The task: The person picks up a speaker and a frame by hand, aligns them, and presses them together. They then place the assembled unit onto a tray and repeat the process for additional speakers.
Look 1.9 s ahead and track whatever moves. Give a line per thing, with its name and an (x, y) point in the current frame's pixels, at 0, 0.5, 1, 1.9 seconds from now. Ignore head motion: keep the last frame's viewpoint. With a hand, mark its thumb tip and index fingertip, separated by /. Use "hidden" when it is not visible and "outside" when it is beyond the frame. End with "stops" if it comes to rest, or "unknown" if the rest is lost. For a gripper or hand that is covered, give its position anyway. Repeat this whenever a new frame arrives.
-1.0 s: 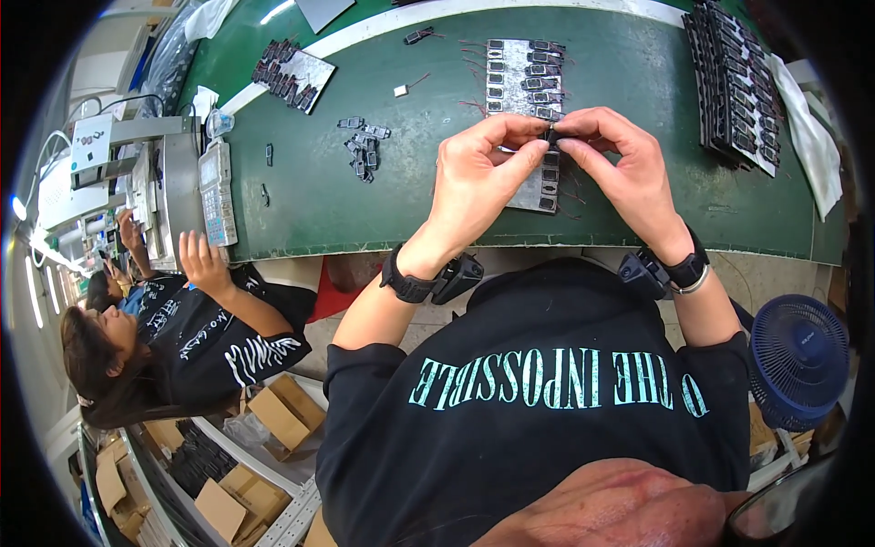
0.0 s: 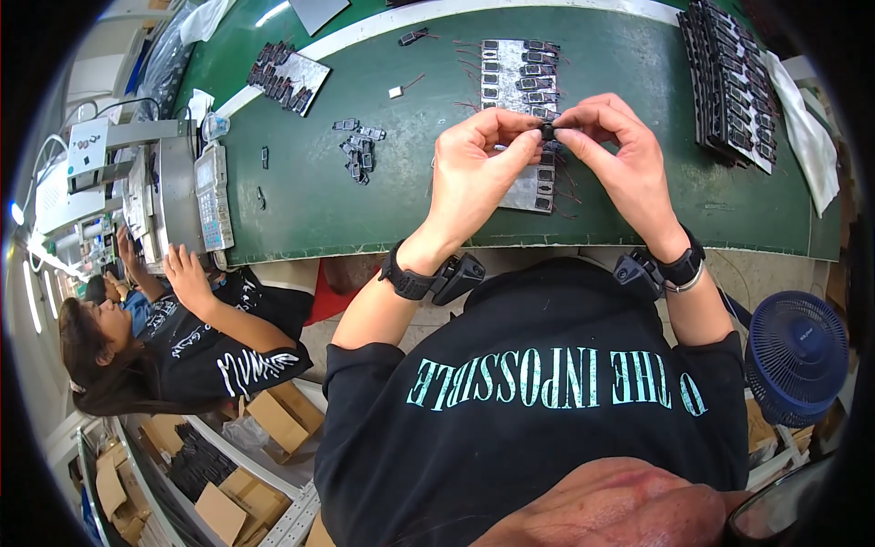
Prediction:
right hand: (569, 135)/(565, 127) (566, 139)/(558, 119) (563, 139)/(550, 112) (578, 178)/(552, 154)

